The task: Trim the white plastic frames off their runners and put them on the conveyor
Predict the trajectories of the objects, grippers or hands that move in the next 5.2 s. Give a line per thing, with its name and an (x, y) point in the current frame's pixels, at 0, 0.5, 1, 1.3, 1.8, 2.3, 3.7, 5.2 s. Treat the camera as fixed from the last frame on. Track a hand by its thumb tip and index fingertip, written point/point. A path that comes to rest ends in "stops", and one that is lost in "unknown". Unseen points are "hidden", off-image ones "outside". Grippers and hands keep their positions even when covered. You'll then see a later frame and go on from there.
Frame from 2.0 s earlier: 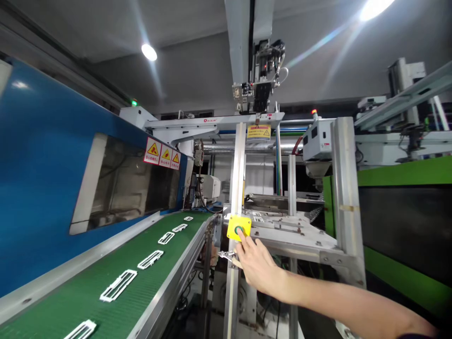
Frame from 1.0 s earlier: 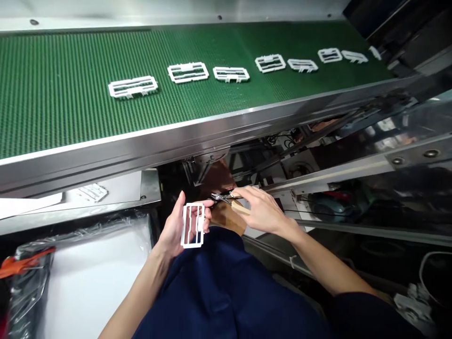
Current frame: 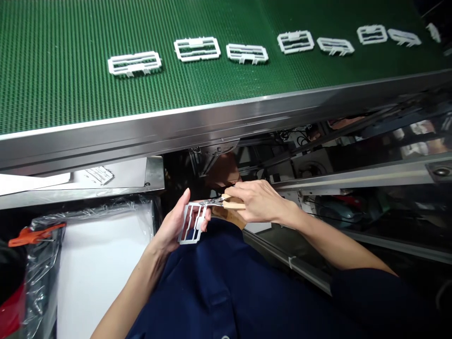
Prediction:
wooden-handled cutting pliers: (224, 202) (219, 195) (197, 197) (192, 202) (190, 208) (197, 200) (207, 197) (58, 6)
white plastic frame: (193, 222) (191, 222) (199, 230) (198, 230) (199, 232) (201, 230) (185, 206) (131, 234)
white plastic frame: (134, 64) (134, 64) (134, 64) (134, 64) (134, 64) (134, 64) (134, 64) (103, 58)
left hand: (192, 191)/(212, 217) (190, 191)/(214, 200) (203, 198)/(219, 214) (204, 201)/(217, 215) (208, 207)/(216, 217) (207, 201)/(219, 216) (177, 183)/(195, 185) (128, 198)/(140, 193)
right hand: (230, 205)/(230, 200) (226, 201)/(224, 195) (212, 209)/(203, 201) (212, 210)/(200, 205) (212, 212)/(200, 206) (213, 208)/(205, 204) (199, 211)/(206, 205) (96, 67)/(90, 35)

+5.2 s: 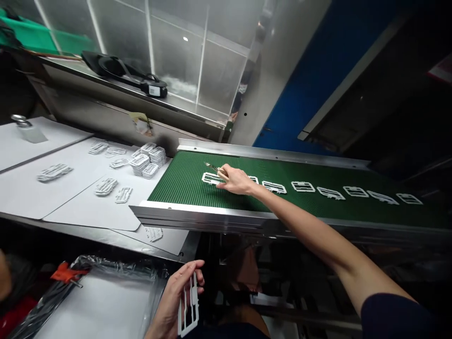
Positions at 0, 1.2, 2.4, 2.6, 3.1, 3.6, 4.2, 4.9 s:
wooden-handled cutting pliers: (218, 171) (232, 274) (244, 333) (246, 334) (249, 332) (259, 296) (235, 294) (223, 302)
white plastic frame: (188, 303) (188, 278) (203, 333) (204, 334) (212, 335) (210, 331) outside outside
white plastic frame: (214, 179) (217, 296) outside outside outside outside outside outside
left hand: (198, 264)/(203, 263) (208, 275)/(206, 275) (221, 328)/outside (224, 328)/outside (231, 332)/outside (229, 327)/(229, 318) (228, 301)/(239, 311) (231, 313)/(235, 326)
right hand: (219, 188)/(222, 178) (224, 298)/(228, 289) outside/(247, 322) outside/(250, 323) (271, 334)/(267, 328) (271, 311)/(272, 311) (247, 316)/(238, 300) (239, 322)/(231, 308)

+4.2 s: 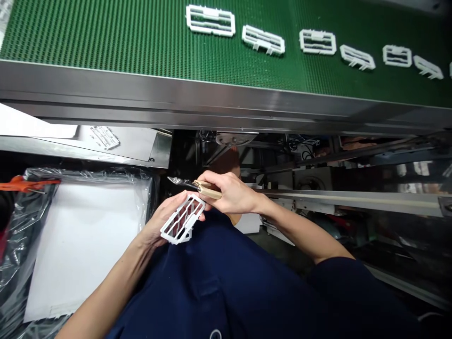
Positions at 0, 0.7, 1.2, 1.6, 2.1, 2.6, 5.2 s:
wooden-handled cutting pliers: (196, 186) (184, 194) (214, 177) (218, 197) (218, 197) (222, 181) outside
white plastic frame: (182, 231) (176, 233) (176, 230) (178, 226) (178, 225) (179, 221) (156, 190)
white plastic frame: (183, 218) (181, 220) (178, 215) (178, 214) (178, 214) (175, 206) hidden
left hand: (189, 192)/(204, 197) (194, 200)/(199, 207) (184, 191)/(199, 196) (182, 189)/(198, 193) (181, 190)/(197, 194) (176, 183)/(192, 184) (177, 179)/(175, 183)
right hand: (209, 201)/(199, 191) (201, 205)/(192, 197) (219, 188)/(217, 185) (224, 203)/(220, 193) (225, 201)/(225, 198) (222, 196)/(224, 195) (165, 67)/(195, 36)

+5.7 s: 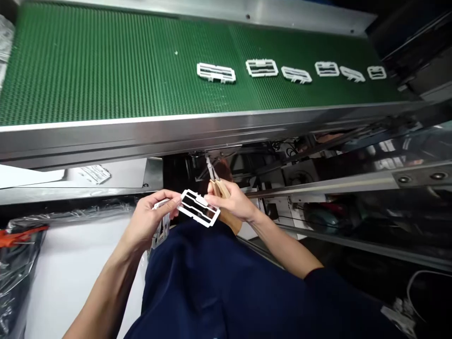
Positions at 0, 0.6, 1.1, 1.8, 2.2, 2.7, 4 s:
wooden-handled cutting pliers: (215, 181) (218, 180) (214, 187) (212, 222) (210, 224) (221, 210) (214, 213)
white plastic frame: (160, 229) (167, 228) (167, 206) (171, 224) (173, 234) (173, 237) (175, 248)
white plastic frame: (162, 227) (169, 227) (169, 205) hidden hidden (175, 236) (179, 244)
white plastic frame: (198, 208) (202, 206) (199, 211) (190, 240) (191, 244) (191, 246) (185, 238)
left hand: (183, 199)/(182, 201) (187, 199)/(185, 201) (186, 198)/(183, 205) (188, 224)/(189, 229) (185, 227)/(189, 233) (192, 228)/(194, 229) (178, 212)/(197, 219)
right hand: (205, 202)/(212, 194) (210, 201)/(213, 192) (208, 207)/(210, 198) (220, 226)/(213, 217) (223, 225)/(220, 216) (230, 215)/(235, 216) (224, 213)/(222, 211)

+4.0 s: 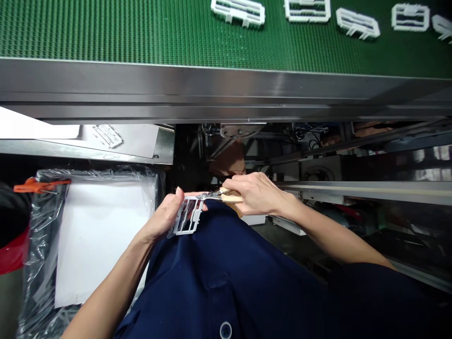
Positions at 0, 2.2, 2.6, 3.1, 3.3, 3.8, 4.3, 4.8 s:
wooden-handled cutting pliers: (222, 195) hidden (195, 143) (202, 179) (199, 183) (198, 190) (203, 191) (211, 188)
white plastic frame: (178, 222) hidden hidden (176, 225) (170, 234) (159, 210) (169, 209) (167, 213)
white plastic frame: (182, 219) hidden hidden (177, 223) (172, 232) (161, 207) (171, 207) (169, 211)
white plastic frame: (189, 215) hidden hidden (179, 222) (174, 230) (163, 205) (173, 206) (171, 209)
white plastic frame: (238, 10) outside (201, 173) (190, 194) (192, 210) (196, 218) (200, 221) (200, 221)
right hand: (233, 197)/(230, 195) outside (182, 154)/(193, 173) (182, 203)/(197, 182) (183, 207)/(196, 194) (187, 218)/(196, 202) (192, 210)/(201, 204) (200, 210)/(206, 200)

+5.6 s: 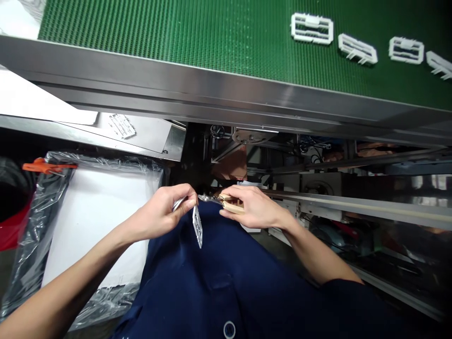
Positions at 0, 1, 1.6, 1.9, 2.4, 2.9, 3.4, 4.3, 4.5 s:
wooden-handled cutting pliers: (222, 202) (225, 205) (229, 200) (234, 188) (228, 196) (226, 197) (216, 187) (194, 202) (194, 187)
white plastic frame: (179, 203) (185, 209) (182, 210) (186, 215) (187, 221) (187, 221) (190, 203) (193, 219) (187, 223)
white plastic frame: hidden hidden hidden (189, 215) (189, 219) (189, 219) (191, 201) (193, 219) (188, 222)
white plastic frame: hidden hidden hidden (192, 213) (191, 218) (192, 218) (192, 199) (194, 219) (188, 221)
white plastic frame: (197, 226) (201, 231) (202, 228) (205, 224) (195, 214) (195, 214) (194, 193) (194, 218) (189, 220)
left hand: (196, 202)/(191, 209) (197, 210)/(192, 215) (203, 207)/(207, 209) (206, 219)/(210, 203) (193, 196)/(207, 194) (193, 195)/(206, 194) (189, 172)/(199, 169) (200, 186)/(202, 187) (196, 209)/(194, 191)
right hand: (222, 213)/(222, 203) (237, 212)/(239, 208) (238, 211)/(243, 209) (235, 202)/(239, 196) (234, 202)/(231, 194) (233, 202)/(234, 199) (204, 204)/(212, 198) (195, 210)/(196, 206) (194, 201)/(191, 195)

